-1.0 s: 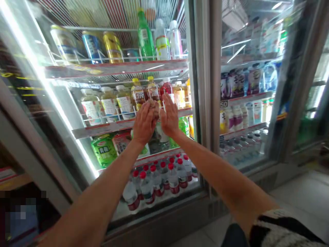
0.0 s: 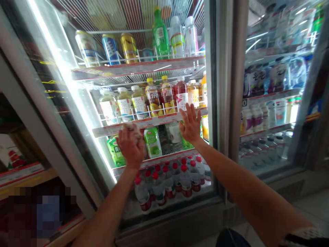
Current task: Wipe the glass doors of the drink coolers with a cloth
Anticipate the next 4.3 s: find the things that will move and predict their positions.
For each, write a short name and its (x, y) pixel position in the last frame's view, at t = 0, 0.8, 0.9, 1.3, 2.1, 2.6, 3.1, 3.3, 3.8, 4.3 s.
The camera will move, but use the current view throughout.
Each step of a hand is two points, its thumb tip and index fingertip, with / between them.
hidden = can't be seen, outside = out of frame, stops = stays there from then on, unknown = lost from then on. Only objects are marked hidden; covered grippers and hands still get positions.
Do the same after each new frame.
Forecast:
small crumpled beige cloth: (132, 131) (136, 139) (93, 151) (164, 146) (120, 129) (137, 129) (143, 129) (93, 134) (117, 130) (155, 129)
left hand: (149, 141)/(147, 132) (138, 149)/(134, 139) (115, 151)/(104, 143) (158, 154)/(163, 146) (136, 137)/(128, 127) (144, 138)/(140, 128) (146, 139)/(144, 128) (114, 138)/(101, 128) (128, 139)/(121, 128) (151, 137)/(154, 128)
right hand: (180, 122)/(179, 109) (183, 125)/(181, 112) (183, 127)/(182, 113) (181, 129)/(182, 115) (181, 130)/(182, 118) stops

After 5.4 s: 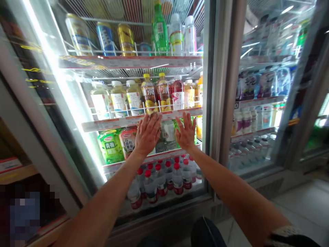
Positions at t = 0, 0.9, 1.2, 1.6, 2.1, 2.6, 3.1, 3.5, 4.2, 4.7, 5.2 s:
small crumpled beige cloth: (155, 121) (74, 122) (152, 122) (133, 122) (76, 129) (81, 133) (110, 129) (156, 134) (149, 122) (155, 126) (155, 138)
left hand: (160, 131)/(161, 119) (102, 127)/(85, 114) (153, 132)/(154, 122) (139, 131)/(135, 119) (99, 134)/(83, 124) (105, 139)/(93, 127) (120, 138)/(115, 127) (153, 142)/(158, 132) (152, 134)/(148, 118) (134, 146)/(122, 133) (134, 146)/(122, 133)
right hand: (176, 129)/(175, 117) (176, 129)/(175, 117) (176, 129)/(175, 117) (176, 129)/(175, 117) (176, 129)/(175, 118) (176, 129)/(175, 117) (176, 129)/(175, 117) (176, 129)/(176, 117) (161, 133)/(156, 118) (158, 134)/(154, 124) (160, 145)/(154, 135)

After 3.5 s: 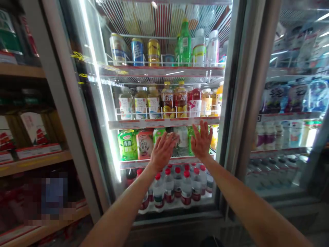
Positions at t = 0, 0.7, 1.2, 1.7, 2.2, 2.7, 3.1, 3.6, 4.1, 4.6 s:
small crumpled beige cloth: (173, 139) (169, 127) (173, 130) (171, 142) (164, 143) (176, 140) (199, 138) (212, 140) (217, 143) (215, 148)
left hand: (169, 146)/(175, 137) (169, 138)/(168, 123) (151, 147)/(143, 133) (151, 147)/(143, 133) unknown
right hand: (193, 136)/(193, 124) (179, 138)/(177, 124) (175, 138)/(172, 129) (175, 149)/(171, 140) (165, 149)/(161, 140) (178, 145)/(177, 133) (193, 144)/(197, 132) (207, 143)/(213, 133) (211, 145)/(219, 134) (209, 151)/(214, 140)

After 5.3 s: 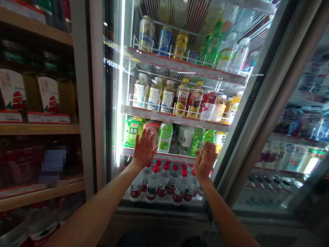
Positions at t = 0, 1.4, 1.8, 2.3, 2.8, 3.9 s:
small crumpled beige cloth: (205, 150) (183, 147) (174, 148) (186, 145) (186, 143) (181, 142)
right hand: (200, 154)/(205, 143) (183, 155)/(181, 145) (177, 156)/(173, 146) (186, 151)/(186, 140) (185, 149)/(186, 137) (179, 149)/(177, 138)

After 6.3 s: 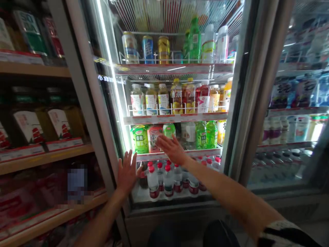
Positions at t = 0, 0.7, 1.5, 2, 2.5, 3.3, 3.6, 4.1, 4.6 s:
small crumpled beige cloth: (162, 142) (127, 146) (171, 148) (185, 151) (204, 141) (231, 129) (232, 122) (229, 103) hidden
left hand: (140, 164)/(136, 152) (118, 164)/(113, 150) (153, 153)/(151, 140) (172, 151)/(171, 137) (188, 147)/(188, 133) (188, 138)/(187, 124) (180, 128)/(177, 114) (165, 125)/(162, 110) (157, 124)/(151, 109)
right hand: (164, 149)/(155, 143) (132, 154)/(122, 150) (174, 153)/(165, 147) (186, 153)/(179, 147) (203, 146)/(199, 137) (227, 133)/(233, 122) (226, 126)/(232, 115) (220, 108)/(227, 96) unknown

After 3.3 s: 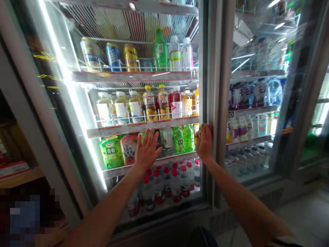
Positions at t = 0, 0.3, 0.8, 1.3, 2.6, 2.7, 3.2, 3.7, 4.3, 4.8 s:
small crumpled beige cloth: (201, 133) (201, 126) (195, 109) hidden (160, 108) (149, 116) (151, 108) (141, 109) (98, 125) (65, 124)
left hand: (161, 147)/(158, 132) (151, 137)/(146, 123) (134, 135)/(128, 120) (124, 135)/(115, 120) (129, 136)/(116, 120) (128, 136)/(116, 121) (126, 136)/(115, 121) (106, 133)/(91, 119) (86, 139)/(80, 126) (49, 147)/(40, 131)
right hand: (198, 137)/(202, 126) (197, 131)/(201, 120) (188, 114)/(193, 102) unknown

